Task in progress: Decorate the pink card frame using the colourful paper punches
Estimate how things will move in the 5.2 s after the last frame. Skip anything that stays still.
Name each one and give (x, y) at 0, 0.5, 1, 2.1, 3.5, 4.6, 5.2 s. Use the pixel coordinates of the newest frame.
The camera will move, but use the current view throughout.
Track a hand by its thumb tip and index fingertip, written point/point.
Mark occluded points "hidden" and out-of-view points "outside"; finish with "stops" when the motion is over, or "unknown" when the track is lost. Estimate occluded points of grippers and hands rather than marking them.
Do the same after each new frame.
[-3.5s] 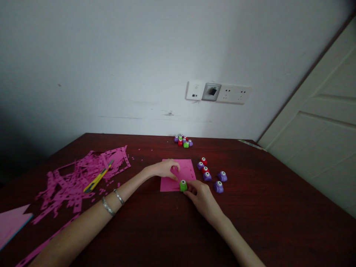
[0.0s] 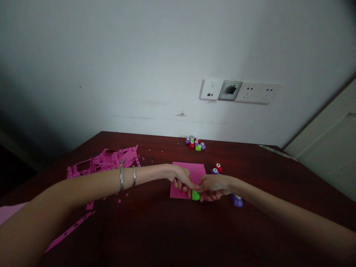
green paper punch: (195, 195) (196, 196) (196, 195) (227, 208) (227, 204) hidden (227, 211)
red paper punch: (192, 145) (192, 145) (192, 145) (192, 145) (193, 143) (194, 161) (201, 162)
small pink punched card: (194, 178) (194, 178) (193, 182) (195, 184) stops
left hand: (202, 192)/(188, 194) (200, 192)/(187, 191) (189, 183)/(186, 176) (187, 185)/(186, 175) (194, 147)/(189, 146) (195, 166)/(191, 164) (191, 169)/(203, 163)
right hand: (192, 192)/(202, 202) (192, 191)/(205, 201) (194, 199)/(204, 203) (227, 210)/(233, 215) (226, 208)/(229, 218) (199, 168)/(195, 159) (199, 167)/(197, 164)

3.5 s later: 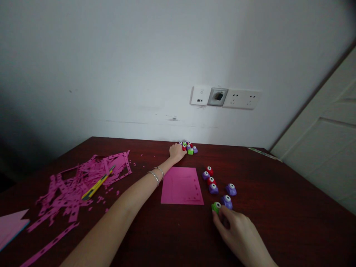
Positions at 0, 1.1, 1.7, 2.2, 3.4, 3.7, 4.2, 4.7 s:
red paper punch: (185, 148) (183, 165) (190, 166) (194, 168) (189, 202) (188, 202) (189, 202) (192, 198)
left hand: (186, 151)/(182, 150) (185, 170)/(182, 168) (181, 174)/(193, 166) (178, 171)/(188, 166) (175, 186)/(175, 180) (176, 186)/(175, 179) (181, 182)/(177, 182) (174, 182)/(175, 182)
right hand: (215, 212)/(219, 222) (189, 172)/(186, 163) (189, 171)/(188, 168) (192, 171)/(191, 167) (192, 207)/(188, 206) (191, 208)/(188, 206) (192, 207)/(188, 206) (197, 204)/(192, 203)

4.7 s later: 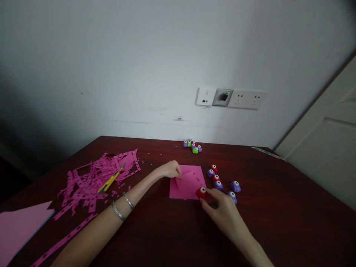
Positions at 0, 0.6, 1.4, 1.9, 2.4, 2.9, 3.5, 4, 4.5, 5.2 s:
red paper punch: (201, 193) (209, 173) (205, 171) (203, 172) (202, 173) (201, 174) (198, 178) (197, 182) stops
small pink punched card: (189, 185) (188, 168) (189, 169) (190, 170) (190, 170) (190, 171) (191, 173) (189, 179) stops
left hand: (181, 178)/(182, 179) (181, 170)/(178, 173) (181, 171)/(181, 172) (181, 172)/(182, 174) (181, 173)/(182, 174) (182, 173)/(183, 174) (183, 175)/(181, 177) (182, 179)/(177, 172) (186, 187)/(190, 174) (187, 168)/(184, 172)
right hand: (204, 199)/(200, 197) (211, 177)/(209, 177) (206, 176)/(207, 174) (205, 176)/(206, 175) (204, 177)/(204, 175) (203, 178)/(202, 175) (201, 182)/(197, 180) (201, 186)/(197, 182) (202, 187)/(197, 183) (200, 176)/(204, 182)

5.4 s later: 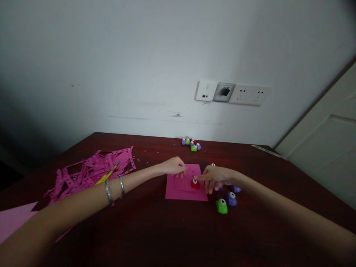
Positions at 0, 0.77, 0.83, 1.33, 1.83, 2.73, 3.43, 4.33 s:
red paper punch: (195, 184) (195, 184) (195, 184) (195, 185) (195, 185) (195, 184) (195, 183) (198, 176)
left hand: (186, 169)/(184, 176) (194, 172)/(187, 183) (197, 173)/(189, 184) (200, 182)/(190, 189) unknown
right hand: (195, 178)/(202, 188) (193, 181)/(202, 192) (194, 181)/(202, 191) (194, 182)/(200, 190) (194, 183)/(198, 188) (199, 183)/(202, 181) (199, 186)/(195, 183) (202, 180)/(199, 176)

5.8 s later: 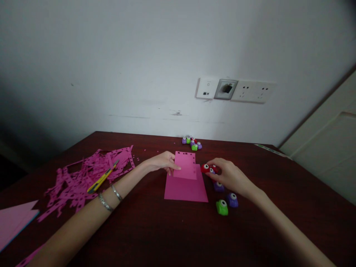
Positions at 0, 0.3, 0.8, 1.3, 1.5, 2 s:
red paper punch: (205, 169) (222, 160) (225, 167) stops
small pink punched card: (185, 165) (185, 170) (187, 177) stops
left hand: (181, 171)/(182, 170) (182, 175)/(182, 173) (181, 177)/(174, 179) (176, 159)/(173, 162) (179, 150)/(176, 148) (183, 145)/(180, 143)
right hand: (209, 172)/(206, 168) (222, 164)/(221, 160) (226, 170)/(226, 168) (230, 162)/(228, 159) (226, 161)/(223, 159) (218, 167)/(214, 167)

